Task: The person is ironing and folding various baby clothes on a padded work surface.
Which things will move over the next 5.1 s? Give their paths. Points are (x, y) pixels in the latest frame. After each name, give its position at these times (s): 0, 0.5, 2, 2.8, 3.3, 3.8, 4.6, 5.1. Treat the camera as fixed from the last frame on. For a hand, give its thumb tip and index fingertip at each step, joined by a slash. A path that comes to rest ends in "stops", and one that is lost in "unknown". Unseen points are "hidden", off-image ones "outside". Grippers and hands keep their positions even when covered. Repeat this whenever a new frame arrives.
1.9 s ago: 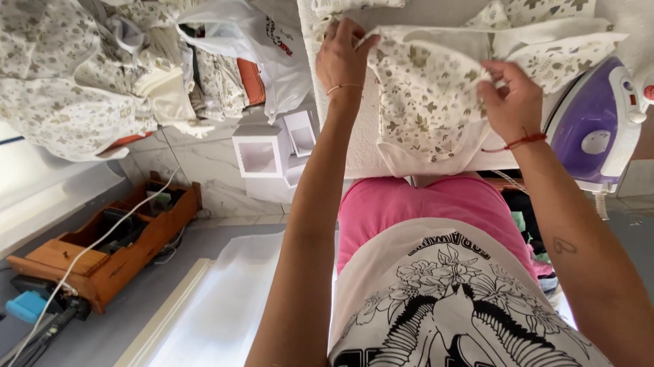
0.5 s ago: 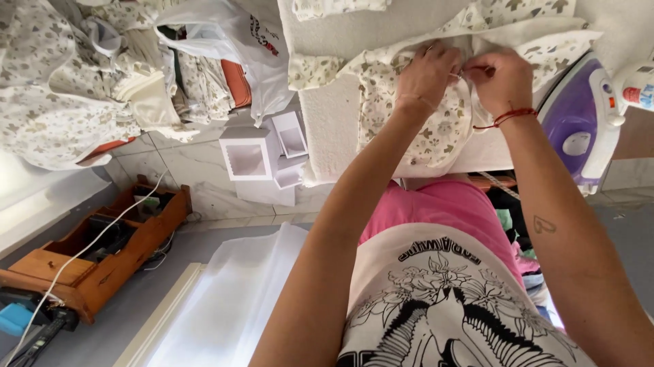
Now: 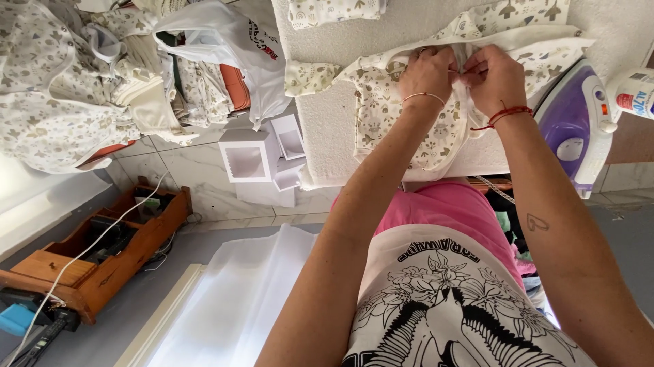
cream patterned baby bodysuit: (424, 102) (419, 99) (405, 100) (408, 105) (407, 108) (408, 109) (405, 111) (402, 106)
left hand: (455, 74)/(449, 70) (459, 69)/(460, 59) (362, 162)/(365, 161) (401, 186)/(399, 188) (399, 188)/(392, 190) (399, 188)/(392, 192) (400, 181)/(392, 178) (398, 175)/(383, 168)
right hand: (463, 76)/(465, 73) (482, 74)/(468, 67) (428, 178)/(424, 177) (435, 181)/(435, 177) (436, 175)/(429, 184) (436, 178)/(435, 178) (417, 183)/(417, 178) (411, 171)/(412, 164)

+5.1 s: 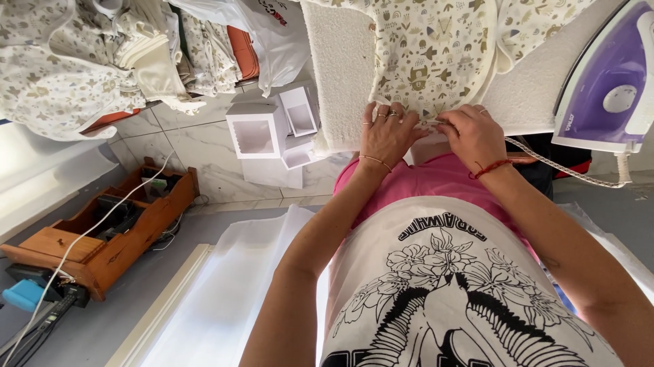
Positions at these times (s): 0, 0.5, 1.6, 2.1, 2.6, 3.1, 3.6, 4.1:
cream patterned baby bodysuit: (435, 49) (435, 48) (437, 37) (473, 24) (652, 265) (513, 343) hidden hidden
left hand: (428, 129)/(412, 121) (417, 127)/(408, 124) (422, 121)/(405, 122) (429, 47)/(417, 40) (569, 269)/(554, 253) outside/(605, 350) (422, 203)/(425, 176) (226, 136)/(226, 122)
right hand: (441, 126)/(443, 119) (439, 120)/(442, 116) (443, 120)/(454, 108) (485, 69)/(487, 87) (621, 331)/outside outside/(492, 362) (453, 266)/(467, 257) (300, 174)/(293, 168)

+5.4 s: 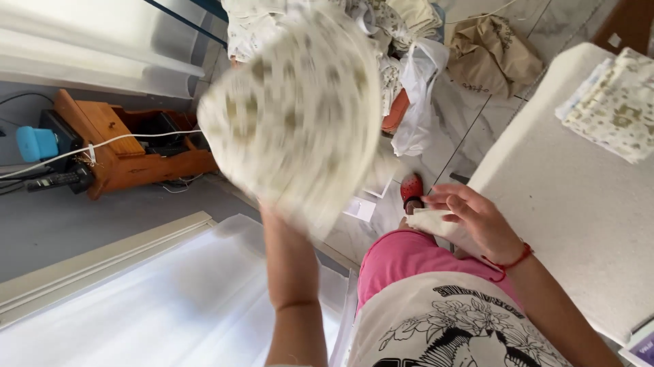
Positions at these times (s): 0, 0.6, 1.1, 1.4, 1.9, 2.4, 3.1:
cream patterned baby bodysuit: (291, 117) (641, 260) (653, 256) (600, 245) (604, 238) (616, 245) (602, 240)
left hand: (277, 149)/(277, 134) (513, 211)/(521, 208) (526, 235)/(532, 240) (519, 273)/(511, 272) (575, 214)/(607, 176) (567, 183)/(563, 184) (515, 163)/(503, 173)
right hand: (453, 197)/(434, 186) outside outside outside outside outside (606, 220)/(600, 220)

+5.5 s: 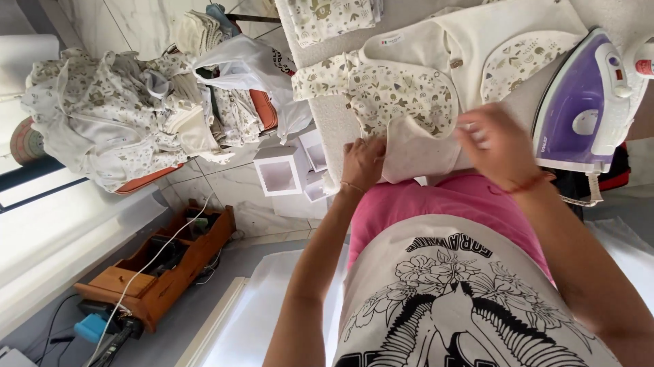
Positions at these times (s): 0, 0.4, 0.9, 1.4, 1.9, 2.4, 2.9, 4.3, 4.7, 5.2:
cream patterned baby bodysuit: (421, 100) (413, 99) (417, 103) (413, 105) (416, 99) (408, 98) (397, 106) (383, 114) (384, 110) (380, 109)
left hand: (380, 158)/(387, 142) (401, 114)/(403, 121) (429, 83)/(427, 77) (437, 72)/(430, 68) (441, 60)/(435, 55) (421, 113)/(424, 106) (369, 144)/(359, 132) (344, 113)/(339, 108) (342, 110)/(335, 106) (331, 94)/(336, 106)
right hand: (472, 127)/(475, 121) (457, 70)/(453, 59) (447, 68)/(443, 69) (452, 70)/(441, 67) (514, 36)/(513, 25) (519, 64)/(503, 71) (441, 129)/(455, 112) (348, 112)/(347, 104) (349, 107)/(350, 104) (348, 101)/(349, 97)

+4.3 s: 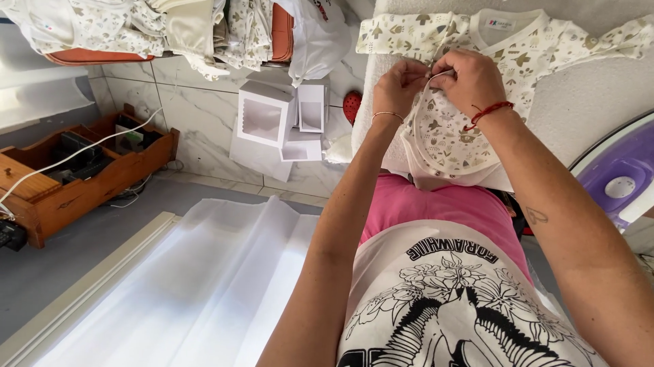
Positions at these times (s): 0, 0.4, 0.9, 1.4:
cream patterned baby bodysuit: (472, 102) (473, 98) (477, 96) (480, 74)
left hand: (425, 82)/(424, 74) (422, 78)/(418, 69) (437, 53)/(425, 70) (410, 34)/(389, 27)
right hand: (431, 83)/(437, 73) (432, 77)/(436, 75) (439, 71)/(443, 67) (629, 20)/(631, 36)

